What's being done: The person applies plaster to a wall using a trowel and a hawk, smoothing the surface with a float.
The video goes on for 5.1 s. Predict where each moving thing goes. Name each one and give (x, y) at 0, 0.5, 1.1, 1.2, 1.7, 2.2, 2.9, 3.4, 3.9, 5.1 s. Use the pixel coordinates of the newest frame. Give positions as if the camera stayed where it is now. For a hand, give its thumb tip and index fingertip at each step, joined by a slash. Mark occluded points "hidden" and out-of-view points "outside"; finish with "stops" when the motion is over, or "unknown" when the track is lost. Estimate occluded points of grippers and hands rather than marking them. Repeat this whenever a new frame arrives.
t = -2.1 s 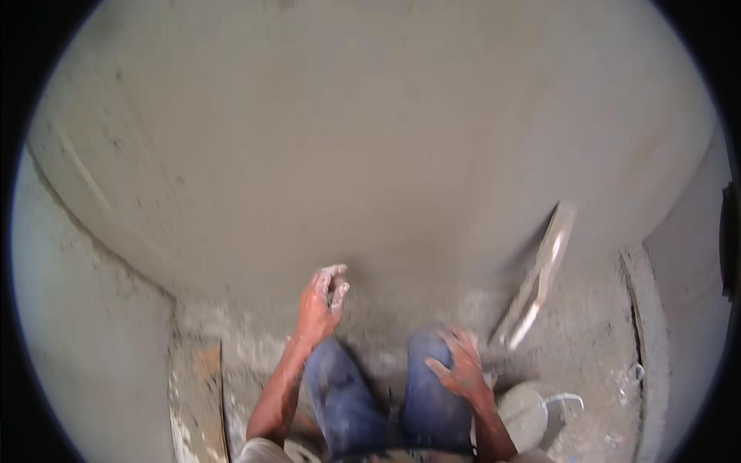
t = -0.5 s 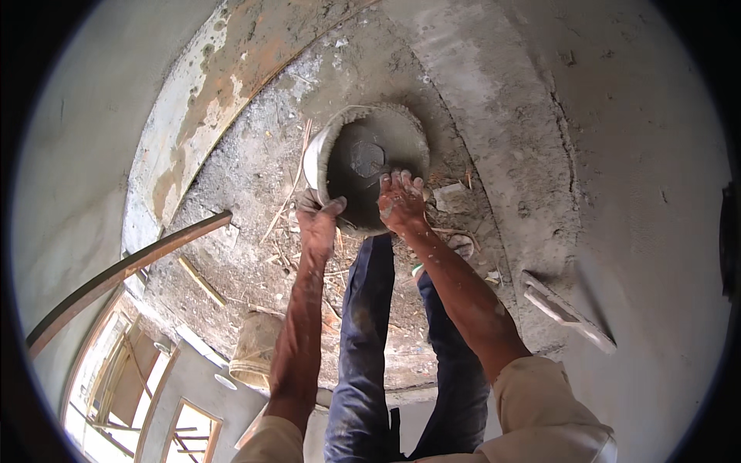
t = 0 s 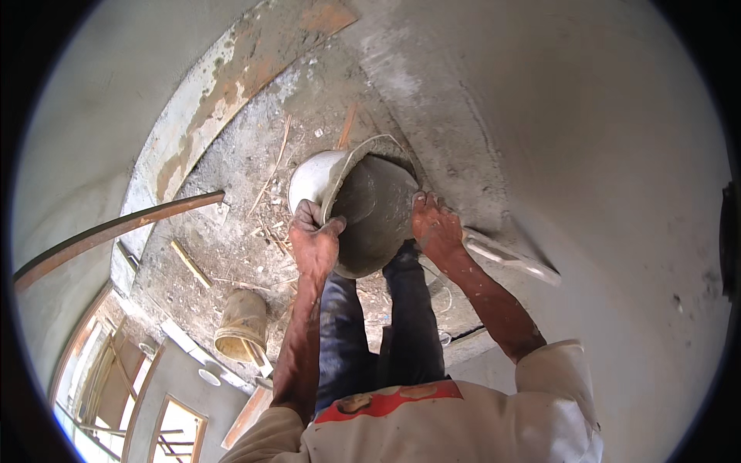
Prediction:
white mortar-coated bucket: (357, 208) outside outside outside outside hidden outside outside hidden outside
pointed trowel with wooden handle: (361, 199) (463, 376) outside outside (646, 435) (539, 424) outside hidden outside hidden
left hand: (338, 219)/(321, 223) (501, 459)/outside outside outside outside outside outside outside outside outside
right hand: (421, 218)/(422, 201) (473, 396)/(485, 375) outside outside (625, 458)/(632, 445) (542, 431)/(547, 424) outside unknown

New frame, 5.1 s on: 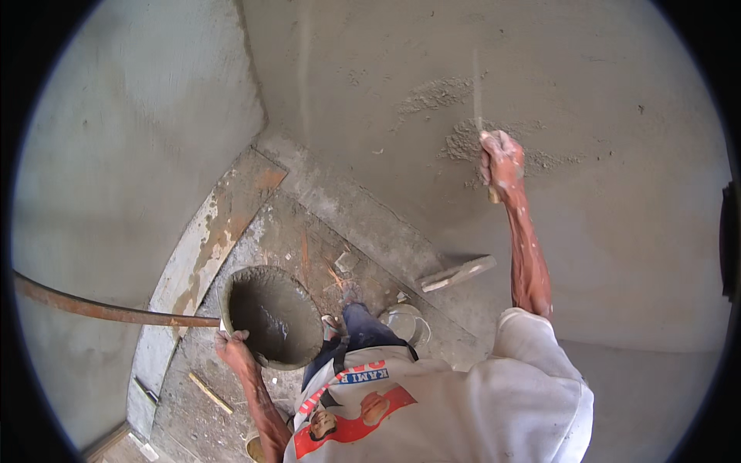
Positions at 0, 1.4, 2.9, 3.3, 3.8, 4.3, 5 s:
white mortar-coated bucket: (271, 316) (288, 248) (268, 204) (230, 266) (264, 248) (359, 227) (261, 242)
pointed trowel with wooden handle: (479, 116) (365, 199) (297, 233) (292, 204) (364, 200) (330, 259) (282, 216)
left hand: (242, 337)/(234, 332) (257, 263)/(247, 258) (232, 209)/(225, 208) (197, 282)/(191, 281) (226, 255)/(224, 252) (317, 216)/(305, 205) (221, 248)/(212, 249)
right hand: (477, 136)/(477, 148) (384, 174)/(385, 183) (299, 240)/(311, 233) (303, 164)/(307, 175) (375, 216)/(385, 207) (352, 282)/(351, 279) (301, 213)/(317, 197)

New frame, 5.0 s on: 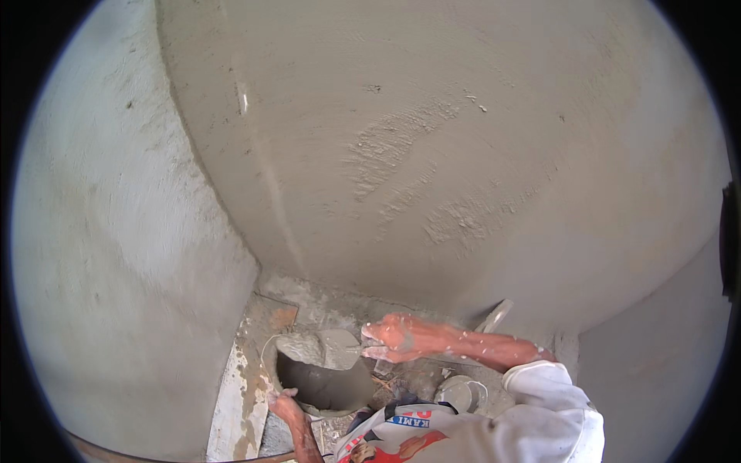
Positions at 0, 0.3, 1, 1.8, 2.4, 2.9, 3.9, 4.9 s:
white mortar-coated bucket: (322, 376) (287, 414) (342, 357) (406, 326) (302, 346) (293, 338) (358, 353) (324, 353)
pointed trowel with wooden handle: (330, 350) (316, 204) (355, 361) (410, 345) (651, 294) (359, 229) (318, 368) (318, 368)
long wooden plastering float: (493, 317) (493, 317) (493, 317) (493, 317) (493, 317) (493, 317) (493, 317) (462, 323)
small pail with white wire handle: (461, 395) (461, 395) (461, 395) (461, 395) (461, 395) (461, 395) (450, 381) (456, 393)
left hand: (290, 392)/(282, 395) (261, 432)/(256, 433) (316, 358)/(306, 359) (378, 320)/(369, 320) (276, 344)/(273, 340) (265, 335)/(262, 331) (342, 350)/(341, 346) (364, 394)/(355, 398)
right hand: (370, 354)/(372, 337) (346, 206)/(351, 212) (377, 372)/(378, 363) (421, 373)/(424, 365) (588, 260)/(613, 257) (352, 274)/(361, 260) (447, 347)/(449, 341) (458, 323)/(458, 324)

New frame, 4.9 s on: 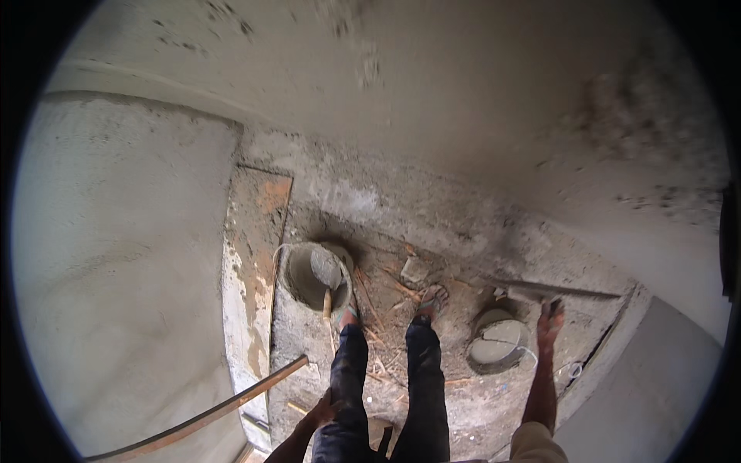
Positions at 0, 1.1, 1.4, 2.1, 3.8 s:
left hand: (343, 400)/(336, 391) (294, 437)/(310, 403) (304, 411)/(320, 380) (285, 417)/(299, 403) (183, 380)/(185, 383)

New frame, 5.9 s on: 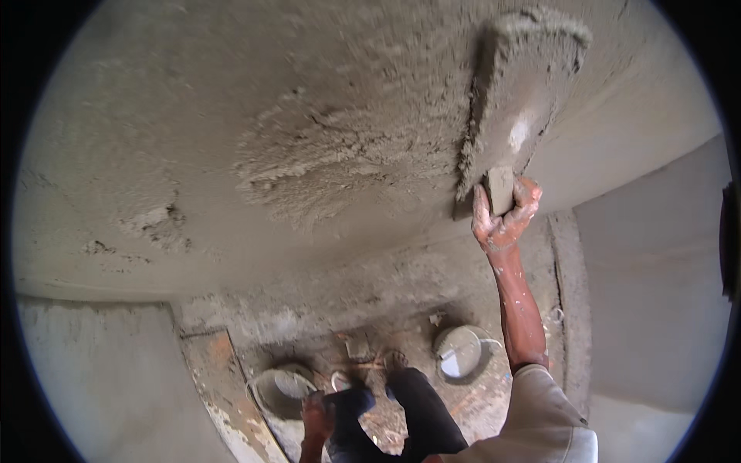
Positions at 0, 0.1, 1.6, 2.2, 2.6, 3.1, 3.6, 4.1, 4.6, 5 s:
long wooden plastering float: (509, 145) (495, 178) (394, 335) (237, 455) (309, 387) (179, 458) (253, 390) (235, 390) (369, 337) (335, 315)
left hand: (330, 406)/(323, 397) (337, 399)/(331, 389) (319, 375)/(316, 371) (311, 380)/(308, 375) (321, 379)/(318, 375) (317, 379)/(314, 373) (311, 383)/(307, 377) (324, 375)/(322, 370) (325, 363)/(323, 359) (349, 357)/(347, 352)
right hand: (479, 188)/(511, 180) (470, 213)/(496, 208) (391, 316)/(408, 317) (142, 392)/(143, 401) (322, 342)/(343, 338) (124, 385)/(108, 383) (277, 352)/(275, 356) (223, 354)/(216, 354) (372, 305)/(387, 311) (338, 315)/(333, 315)

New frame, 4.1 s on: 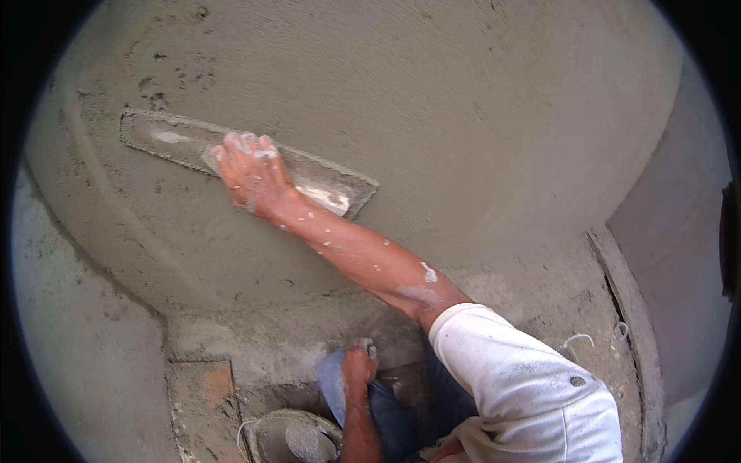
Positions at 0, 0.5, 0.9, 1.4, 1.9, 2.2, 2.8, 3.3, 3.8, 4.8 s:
white mortar-coated bucket: (294, 438) (294, 438) (294, 438) (294, 438) (294, 438) (294, 438) (294, 438) (294, 438) (315, 433) (327, 414)
pointed trowel with wooden handle: (308, 443) (308, 443) (308, 443) (308, 443) (308, 443) (308, 443) (308, 443) (326, 460) (345, 432) (365, 331)
long wooden plastering float: (245, 164) (480, 153) (403, 237) (504, 260) (505, 284) (505, 299) (504, 330) stops
left hand: (375, 354)/(371, 346) (377, 337)/(374, 332) (411, 331)/(408, 326) (422, 340)/(421, 333) (390, 384)/(365, 377) outside outside outside (290, 460)/(301, 459) (296, 418)/(308, 426)
right hand: (242, 176)/(235, 158) (479, 95)/(497, 88) (405, 247)/(399, 244) (518, 264)/(514, 255) (446, 314)/(447, 310) (371, 399)/(364, 390) outside/(339, 461) outside (399, 420)/(390, 417) (376, 339)/(383, 331)

